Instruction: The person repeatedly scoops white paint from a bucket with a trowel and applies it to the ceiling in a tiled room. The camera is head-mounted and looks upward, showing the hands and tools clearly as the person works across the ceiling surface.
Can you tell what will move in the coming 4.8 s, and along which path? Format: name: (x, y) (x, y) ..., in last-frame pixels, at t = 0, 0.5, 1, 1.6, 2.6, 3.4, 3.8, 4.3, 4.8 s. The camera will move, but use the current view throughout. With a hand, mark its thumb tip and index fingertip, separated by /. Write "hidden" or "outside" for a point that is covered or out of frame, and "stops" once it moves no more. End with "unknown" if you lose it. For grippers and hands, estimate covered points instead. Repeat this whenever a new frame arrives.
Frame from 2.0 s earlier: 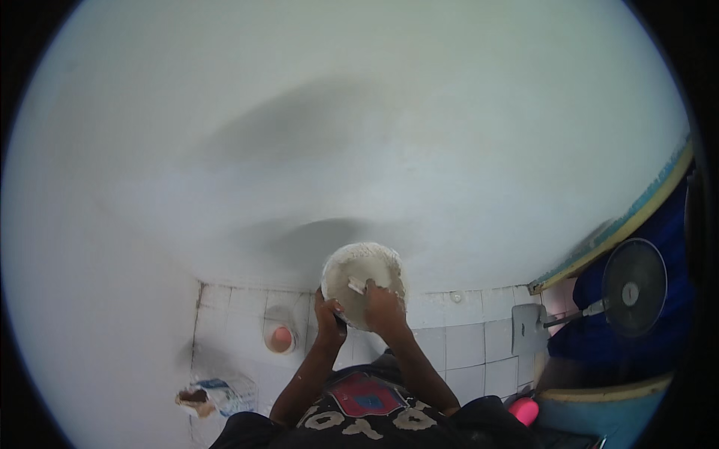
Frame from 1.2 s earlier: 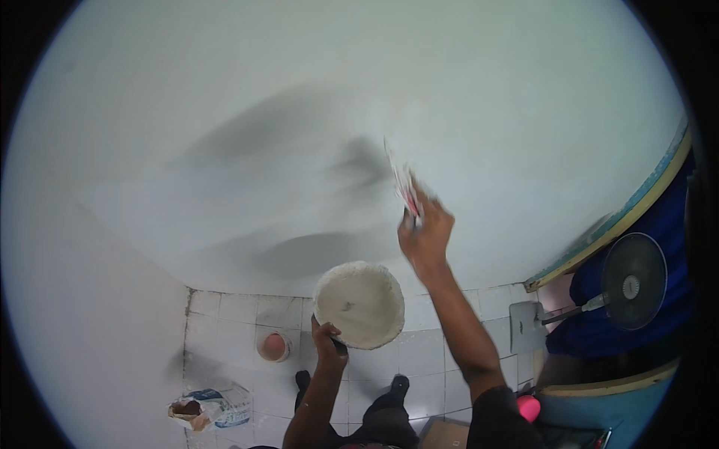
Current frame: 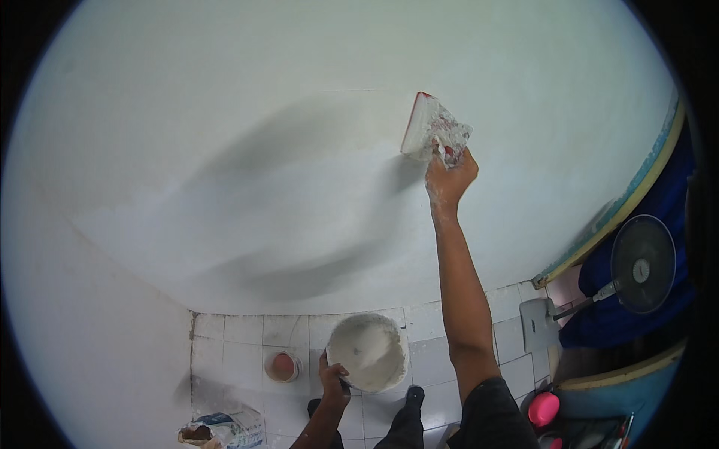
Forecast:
round bucket of white paint: (366, 352) (375, 362) (366, 363) (367, 361) (376, 365) (377, 360) (375, 358) (394, 338) (392, 335)
red paint-covered trowel: (434, 128) (365, 110) (399, 136) (369, 174) (406, 126) (412, 87) (394, 203) (414, 128) (401, 280)
left hand: (344, 372)/(334, 347) (354, 377)/(344, 357) (343, 380)/(335, 360) (343, 375)/(337, 355) (353, 377)/(344, 358) (353, 374)/(347, 357) (352, 373)/(343, 353) (369, 364)/(362, 347) (368, 358)/(356, 333)
right hand: (437, 147)/(440, 134) (367, 144)/(355, 109) (406, 165)/(396, 127) (378, 189)/(377, 168) (391, 157)/(398, 125) (399, 120)/(403, 88) (404, 223)/(394, 199) (405, 156)/(403, 127) (415, 289)/(409, 275)

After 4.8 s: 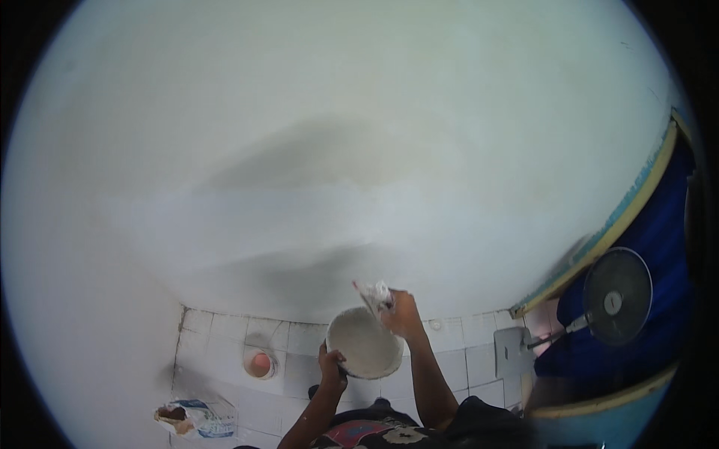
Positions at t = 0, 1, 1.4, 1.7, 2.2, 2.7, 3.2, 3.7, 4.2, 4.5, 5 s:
round bucket of white paint: (364, 342) (387, 310) (392, 308) (390, 310) (392, 316) (389, 317) (385, 321) (384, 318) (397, 313) (403, 311) (414, 313)
red paint-covered trowel: (374, 297) (456, 167) (438, 164) (415, 190) (487, 135) (445, 112) (427, 184) (410, 197) (389, 312) (409, 300) (421, 305)
left hand: (342, 359)/(334, 337) (364, 324)/(357, 302) (371, 323)/(361, 303) (371, 323)/(359, 303) (372, 327)/(360, 307) (372, 328)/(360, 308) (366, 330)/(354, 311) (362, 333)/(354, 313) (372, 330)/(366, 306) (378, 327)/(373, 305) (392, 335)/(388, 315)
right hand: (384, 306)/(381, 294) (458, 187)/(459, 156) (434, 191)/(428, 168) (423, 204)/(419, 183) (490, 149)/(493, 142) (436, 143)/(436, 116) (435, 204)/(425, 174) (409, 220)/(406, 206) (398, 325)/(396, 306) (417, 318)/(416, 305) (432, 317)/(430, 306)

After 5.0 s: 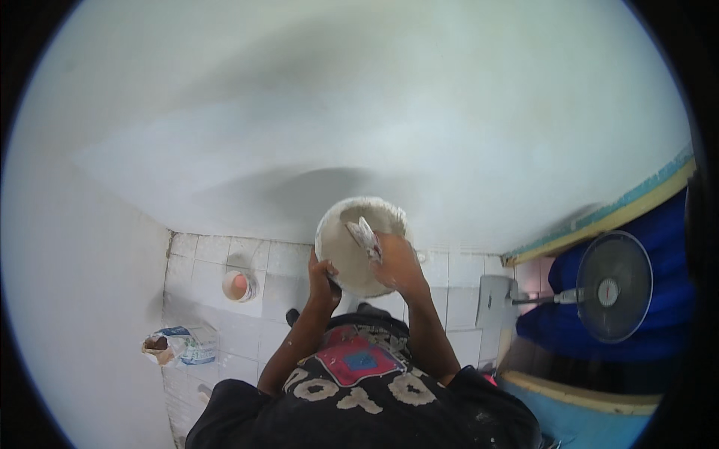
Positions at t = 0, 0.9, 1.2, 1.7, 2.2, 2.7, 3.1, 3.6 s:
round bucket of white paint: (362, 246) (327, 238) (320, 237) (342, 240) stops
red paint-covered trowel: (364, 238) (371, 91) (342, 76) (462, 83) outside (392, 26) (367, 52) outside
left hand: (331, 268)/(333, 244) (299, 259)/(297, 235) (291, 253)/(291, 231) (313, 251)/(313, 227) (321, 252)/(318, 228) (317, 253)/(312, 229) stops
right hand: (375, 255)/(375, 241) (365, 119)/(362, 92) (345, 89)/(342, 71) (463, 92)/(467, 80) outside (408, 54)/(396, 11) (365, 75)/(360, 42) outside

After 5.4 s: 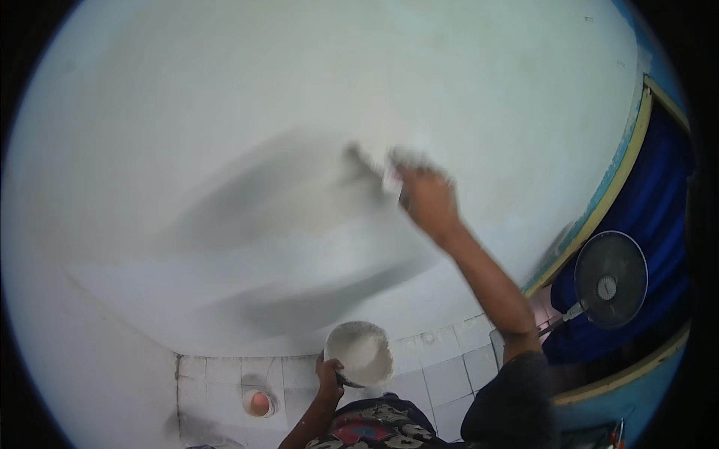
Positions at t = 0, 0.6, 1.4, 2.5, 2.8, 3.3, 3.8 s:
round bucket of white paint: (358, 354) (360, 341) (364, 338) (350, 344) (349, 345) (356, 349) (360, 353)
red paint-covered trowel: (393, 167) (374, 224) (361, 336) (338, 46) outside outside (387, 48)
right hand: (409, 191)/(394, 155) (373, 245)/(365, 218) (372, 349)/(367, 337) (350, 66)/(345, 49) outside (483, 5)/(484, 3) (391, 82)/(386, 61)

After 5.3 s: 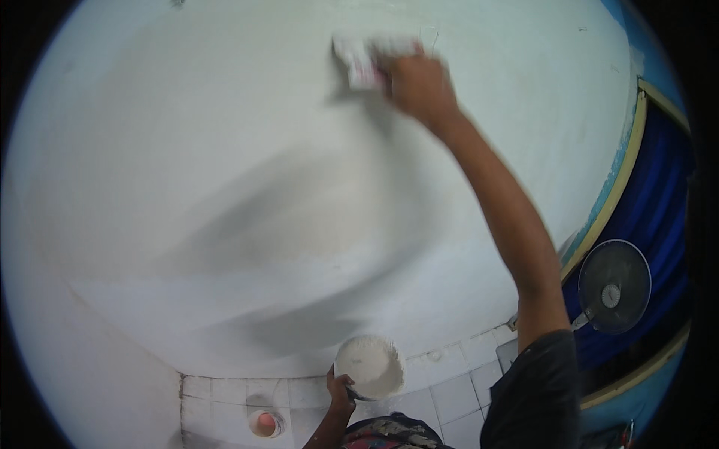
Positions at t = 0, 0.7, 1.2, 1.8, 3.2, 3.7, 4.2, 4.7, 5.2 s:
red paint-covered trowel: (371, 58) (394, 104) (395, 223) (367, 264) (367, 246) (362, 156) (405, 124) (354, 244) (355, 249)
left hand: (351, 381)/(340, 363) (345, 384)/(338, 366) (349, 385)/(341, 366) (351, 397)/(343, 383) (354, 392)/(342, 375) (355, 389)/(341, 374) (358, 383)/(347, 366) stops
right hand: (387, 77)/(375, 60) (403, 128)/(395, 99) (396, 249)/(397, 217) (365, 287)/(362, 263) (369, 269)/(363, 247) (372, 166)/(374, 159) (406, 140)/(408, 117) (355, 261)/(352, 246) (389, 62)/(389, 61)

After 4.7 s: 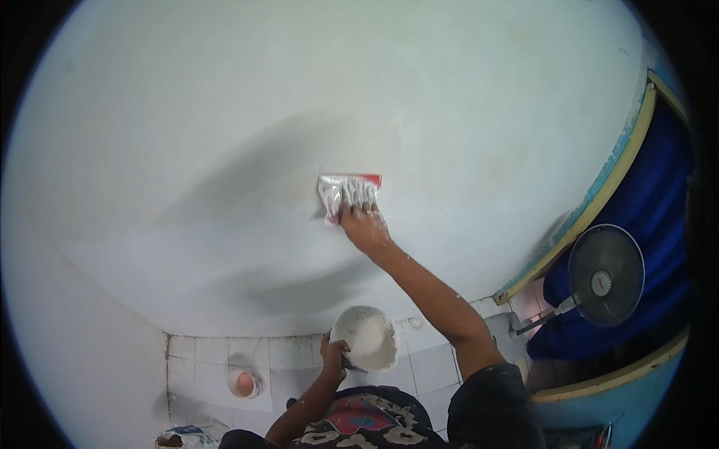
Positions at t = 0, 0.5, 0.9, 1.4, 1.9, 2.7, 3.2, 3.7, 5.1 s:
round bucket of white paint: (364, 338) (363, 340) (361, 346) (353, 336) (333, 337) (305, 343) (336, 345) (356, 336) (371, 335)
red paint-covered trowel: (348, 194) (349, 200) (349, 205) (377, 99) (335, 299) (310, 334) (375, 300) (419, 183) (465, 186)
left hand: (346, 349)/(335, 329) (344, 353)/(332, 332) (343, 360)/(330, 343) (333, 355)/(321, 335) (310, 353)/(303, 329) (279, 356)/(286, 341) (307, 360)/(311, 338) (335, 357)/(332, 340) (351, 349)/(340, 330)
right hand: (348, 213)/(346, 196) (400, 4)/(400, 4) (348, 215)/(344, 196) (377, 123)/(377, 100) (342, 310)/(340, 295) (312, 356)/(314, 340) (375, 312)/(376, 311) (399, 198)/(416, 186) (454, 190)/(460, 182)

